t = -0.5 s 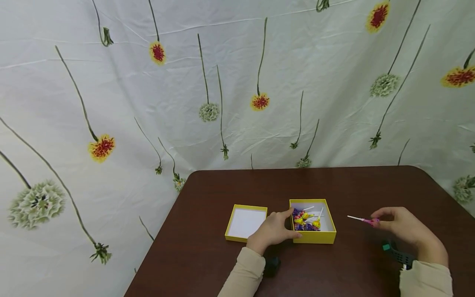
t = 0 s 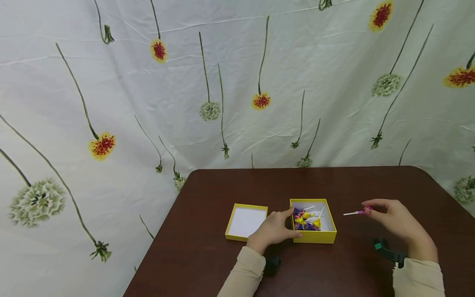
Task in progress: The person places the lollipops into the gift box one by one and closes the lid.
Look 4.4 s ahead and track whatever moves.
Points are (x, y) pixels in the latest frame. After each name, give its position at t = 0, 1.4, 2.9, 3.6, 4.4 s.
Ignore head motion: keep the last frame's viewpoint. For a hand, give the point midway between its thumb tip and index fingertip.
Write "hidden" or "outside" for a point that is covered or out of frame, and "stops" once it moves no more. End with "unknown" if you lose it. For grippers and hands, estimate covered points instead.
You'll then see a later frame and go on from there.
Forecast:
pink lollipop: (363, 212) (317, 201) (306, 221) stops
right hand: (352, 207) (305, 198) (295, 221) (294, 213) (254, 233)

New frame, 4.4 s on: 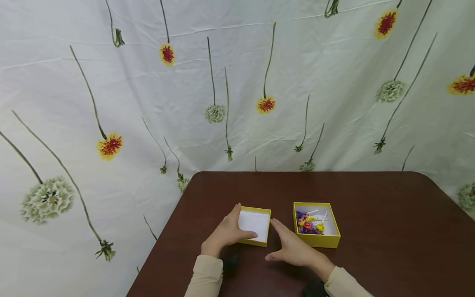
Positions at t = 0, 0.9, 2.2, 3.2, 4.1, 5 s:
yellow gift box lid: (252, 226) (251, 226) (263, 199) (306, 197) (318, 208) (319, 214)
left hand: (239, 217) (233, 226) (239, 192) (276, 196) (289, 212) (292, 221)
right hand: (258, 235) (256, 228) (272, 195) (313, 201) (323, 212) (325, 221)

